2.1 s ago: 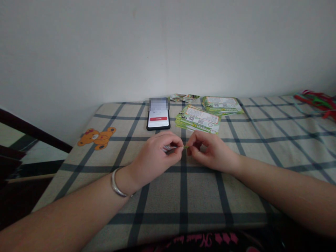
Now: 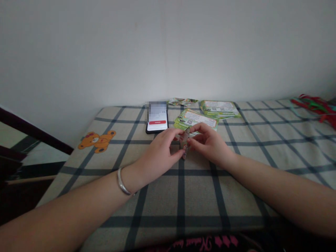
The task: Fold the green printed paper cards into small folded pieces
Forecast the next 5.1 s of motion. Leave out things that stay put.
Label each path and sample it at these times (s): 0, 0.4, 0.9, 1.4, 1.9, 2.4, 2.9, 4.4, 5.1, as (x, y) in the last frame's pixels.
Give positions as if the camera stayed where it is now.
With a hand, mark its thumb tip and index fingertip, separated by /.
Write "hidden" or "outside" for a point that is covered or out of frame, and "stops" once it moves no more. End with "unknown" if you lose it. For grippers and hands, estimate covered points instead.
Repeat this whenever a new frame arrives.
left hand: (184, 150)/(184, 133) (189, 147)/(188, 129) (187, 146)/(187, 130) (187, 147)/(187, 132) (185, 146)/(187, 132) (184, 148)/(188, 139) (180, 149)/(184, 144) (179, 149)/(180, 142) (178, 148)/(180, 145)
right hand: (187, 142)/(190, 134) (188, 139)/(191, 131) (188, 141)/(190, 132) (187, 142)/(189, 133) (190, 143)/(190, 136) (195, 145)/(188, 135) (197, 147)/(185, 143) (194, 146)/(183, 143) (193, 149)/(181, 148)

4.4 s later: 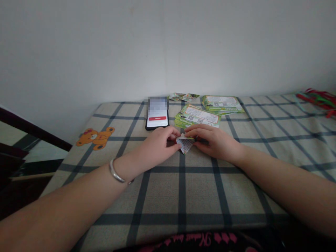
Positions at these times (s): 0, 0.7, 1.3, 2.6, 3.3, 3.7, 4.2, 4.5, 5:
left hand: (180, 145)/(181, 138) (179, 144)/(181, 141) (178, 144)/(178, 145) (181, 147)/(185, 138) (175, 147)/(175, 148) stops
right hand: (195, 142)/(184, 138) (195, 145)/(181, 144) (195, 146)/(183, 149) (197, 144)/(191, 149) (200, 143)/(191, 146) (197, 144)/(195, 146) (194, 146)/(191, 145) (193, 145)/(191, 144) (192, 149)/(188, 144)

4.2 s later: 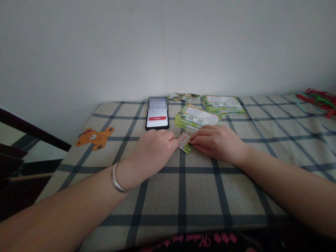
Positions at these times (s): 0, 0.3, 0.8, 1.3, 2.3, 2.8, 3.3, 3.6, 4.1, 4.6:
right hand: (194, 146)/(191, 145) (194, 145)/(191, 144) (193, 149)/(188, 144) (193, 145)/(193, 144) (194, 143)/(194, 144) (191, 147)/(186, 146) (192, 141)/(194, 143) (193, 140)/(196, 143) (194, 141)/(188, 137) (192, 142)/(186, 139)

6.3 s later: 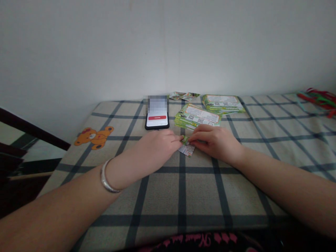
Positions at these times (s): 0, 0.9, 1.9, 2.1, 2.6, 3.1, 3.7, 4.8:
left hand: (176, 147)/(180, 147) (180, 146)/(184, 139) (179, 145)/(181, 145) (177, 146)/(180, 145) (175, 149)/(181, 148) (169, 150)/(179, 151) (168, 154)/(177, 150) (169, 155)/(177, 155)
right hand: (193, 142)/(188, 142) (193, 142)/(188, 141) (192, 141)/(187, 140) (192, 142)/(186, 141) (194, 142)/(187, 147) (195, 145)/(189, 148) (199, 143)/(192, 146) (201, 142)/(197, 146)

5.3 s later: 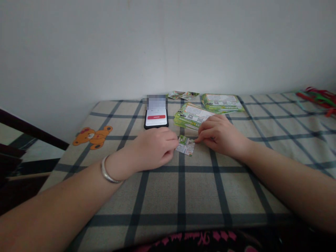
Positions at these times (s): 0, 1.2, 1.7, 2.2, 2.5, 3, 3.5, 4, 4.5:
left hand: (173, 148)/(174, 150) (179, 143)/(177, 142) (179, 141)/(178, 143) (178, 149)/(182, 152) (176, 147)/(184, 152) (180, 151)/(181, 157) (181, 150)/(179, 147) (180, 150)/(178, 149) (179, 147)/(176, 148)
right hand: (201, 139)/(197, 144) (191, 142)/(190, 142) (194, 143)/(191, 143) (194, 151)/(186, 145) (197, 144)/(186, 136) (198, 151)/(185, 138) (193, 158)/(187, 140) (195, 152)/(191, 149) (195, 147)/(195, 149)

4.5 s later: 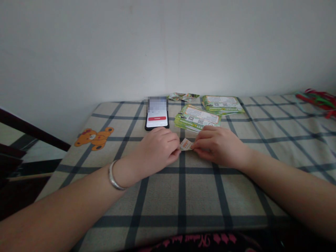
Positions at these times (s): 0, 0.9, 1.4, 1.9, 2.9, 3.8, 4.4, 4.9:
left hand: (180, 150)/(177, 150) (182, 146)/(173, 150) (181, 146)/(175, 148) (183, 147)/(187, 147) (179, 150)/(181, 151) (182, 152)/(186, 146) (183, 152)/(186, 147) (182, 152)/(186, 151)
right hand: (196, 150)/(196, 151) (196, 145)/(192, 144) (196, 145)/(192, 142) (195, 146)/(191, 147) (196, 148)/(193, 149) (195, 145)/(189, 145) stops

